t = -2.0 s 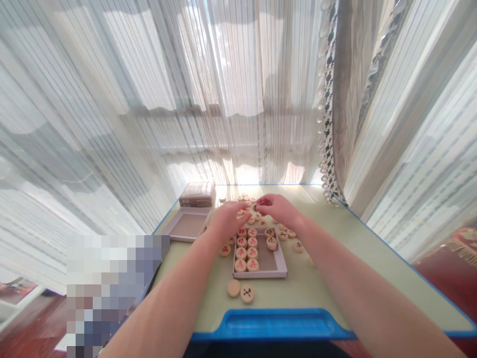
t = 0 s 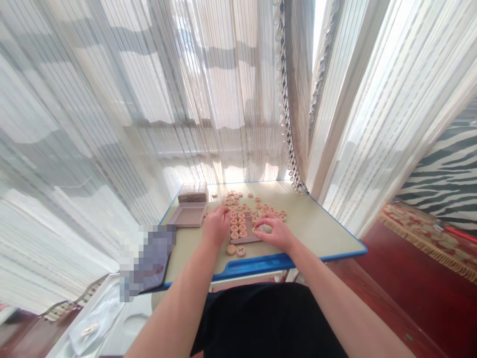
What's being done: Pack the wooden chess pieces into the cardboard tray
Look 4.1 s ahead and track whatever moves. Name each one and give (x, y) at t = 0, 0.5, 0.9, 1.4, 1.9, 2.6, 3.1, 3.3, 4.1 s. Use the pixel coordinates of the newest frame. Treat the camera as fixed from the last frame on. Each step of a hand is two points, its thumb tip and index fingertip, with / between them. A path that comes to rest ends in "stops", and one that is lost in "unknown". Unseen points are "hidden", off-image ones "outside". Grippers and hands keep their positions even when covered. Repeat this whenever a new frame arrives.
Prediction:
right hand: (256, 234)/(255, 229) (255, 233)/(255, 230) (256, 234)/(255, 229) (261, 238)/(255, 237) (260, 237)/(255, 233) (257, 236)/(255, 235) (256, 236)/(253, 233) (256, 236)/(253, 233) (282, 219)/(281, 211)

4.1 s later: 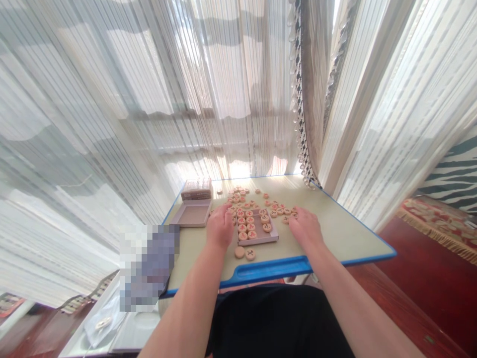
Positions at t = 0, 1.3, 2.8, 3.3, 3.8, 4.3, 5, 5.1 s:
round wooden chess piece with black character: hidden hidden (285, 222) (280, 223) (276, 221) (267, 226) hidden hidden
left hand: (227, 211)/(234, 206) (232, 214)/(235, 217) (226, 215)/(233, 212) (238, 213)/(243, 207) (248, 217)/(252, 212) (243, 216)/(249, 212) (231, 213)/(238, 215) (230, 213)/(237, 215)
right hand: (294, 216)/(292, 207) (282, 219)/(277, 213) (287, 224)/(281, 221) (283, 225)/(278, 221) (278, 223)/(275, 218) (270, 227)/(265, 228) stops

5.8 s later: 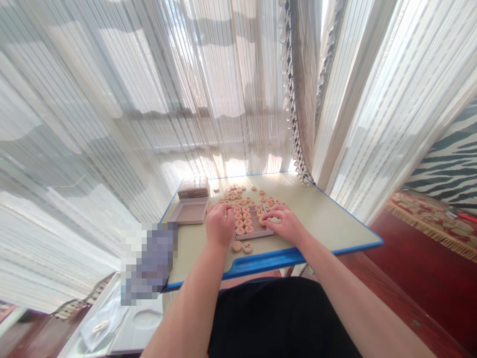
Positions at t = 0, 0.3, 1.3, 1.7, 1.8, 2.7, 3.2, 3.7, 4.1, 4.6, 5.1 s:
round wooden chess piece with black character: hidden hidden hidden (286, 216) (286, 216) hidden hidden hidden (283, 217) (275, 215) (264, 225)
left hand: (227, 210)/(233, 212) (228, 210)/(233, 213) (228, 214)/(233, 205) (223, 222)/(229, 206) (223, 221)/(229, 208) (224, 219)/(229, 211) (217, 217)/(223, 208) (214, 200)/(206, 195) (216, 201)/(207, 190) (234, 202)/(223, 185) (240, 200)/(233, 186)
right hand: (264, 221)/(263, 220) (267, 218)/(265, 218) (287, 215)/(283, 210) (286, 219)/(282, 213) (288, 218)/(283, 212) (290, 218)/(281, 212) (295, 217)/(291, 202) (293, 217)/(289, 205) (283, 215)/(286, 214) (277, 219)/(275, 210) (267, 229)/(260, 225)

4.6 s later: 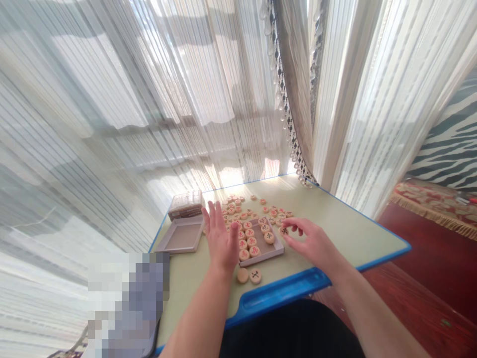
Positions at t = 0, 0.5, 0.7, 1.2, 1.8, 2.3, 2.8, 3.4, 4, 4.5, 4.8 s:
round wooden chess piece with black character: (284, 231) (273, 246) stops
left hand: (234, 223)/(218, 202) (240, 219)/(230, 202) (240, 219)/(227, 202) (237, 219)/(231, 208) (241, 222)/(242, 219) (244, 223)/(244, 220) (243, 223)/(241, 217) (241, 222)/(239, 216) (242, 222)/(241, 221) (242, 223)/(242, 222) (239, 221)/(239, 224)
right hand: (287, 235)/(282, 224) (277, 250)/(268, 246) (276, 249)/(267, 248) (276, 252)/(267, 253) (279, 252)/(270, 251) (276, 257)/(269, 253) (276, 252)/(273, 251) (286, 252)/(274, 246) (275, 248)/(269, 240) (274, 247)/(269, 238) (287, 227)/(282, 220)

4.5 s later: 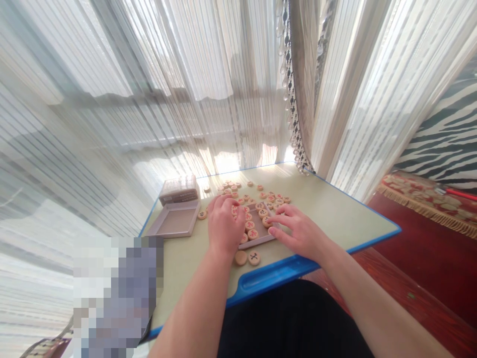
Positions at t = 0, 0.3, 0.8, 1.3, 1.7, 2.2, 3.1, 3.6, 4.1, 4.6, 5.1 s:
left hand: (240, 207)/(240, 206) (236, 205)/(236, 208) (231, 203)/(234, 222) (228, 205)/(235, 220) (228, 206)/(236, 215) (231, 205)/(238, 210) (233, 205)/(236, 205) (234, 206)/(236, 203) (235, 206)/(237, 208) (235, 206)/(238, 214) (234, 204)/(237, 207)
right hand: (273, 229)/(267, 222) (286, 211)/(280, 204) (283, 214)/(277, 207) (284, 215)/(280, 216) (283, 216)/(278, 215) (283, 218)/(278, 218) (278, 234)/(272, 236) (277, 234)/(271, 238) (278, 233)/(272, 233) stops

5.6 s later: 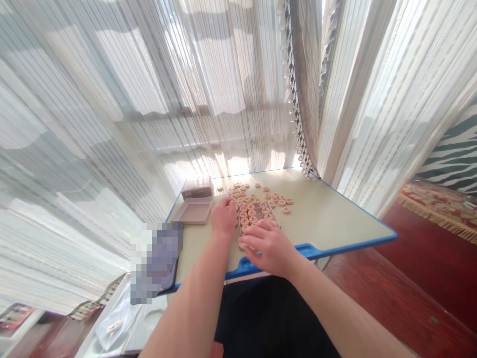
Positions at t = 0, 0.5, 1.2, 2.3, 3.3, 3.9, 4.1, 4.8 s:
round wooden chess piece with plain back: (242, 244) (243, 248) (244, 245) (254, 201) (257, 205) stops
left hand: (231, 201)/(234, 202) (227, 202)/(231, 203) (226, 203)/(230, 204) (236, 183)/(237, 185) (245, 201)/(249, 205) (245, 201)/(249, 203) (245, 201)/(249, 203) (244, 206)/(249, 207)
right hand: (248, 245)/(242, 244) (245, 248)/(241, 247) (247, 243)/(241, 243) (257, 199)/(253, 199) (258, 203)/(253, 204) (257, 205)/(254, 209) (258, 205)/(257, 210) (257, 207)/(258, 211)

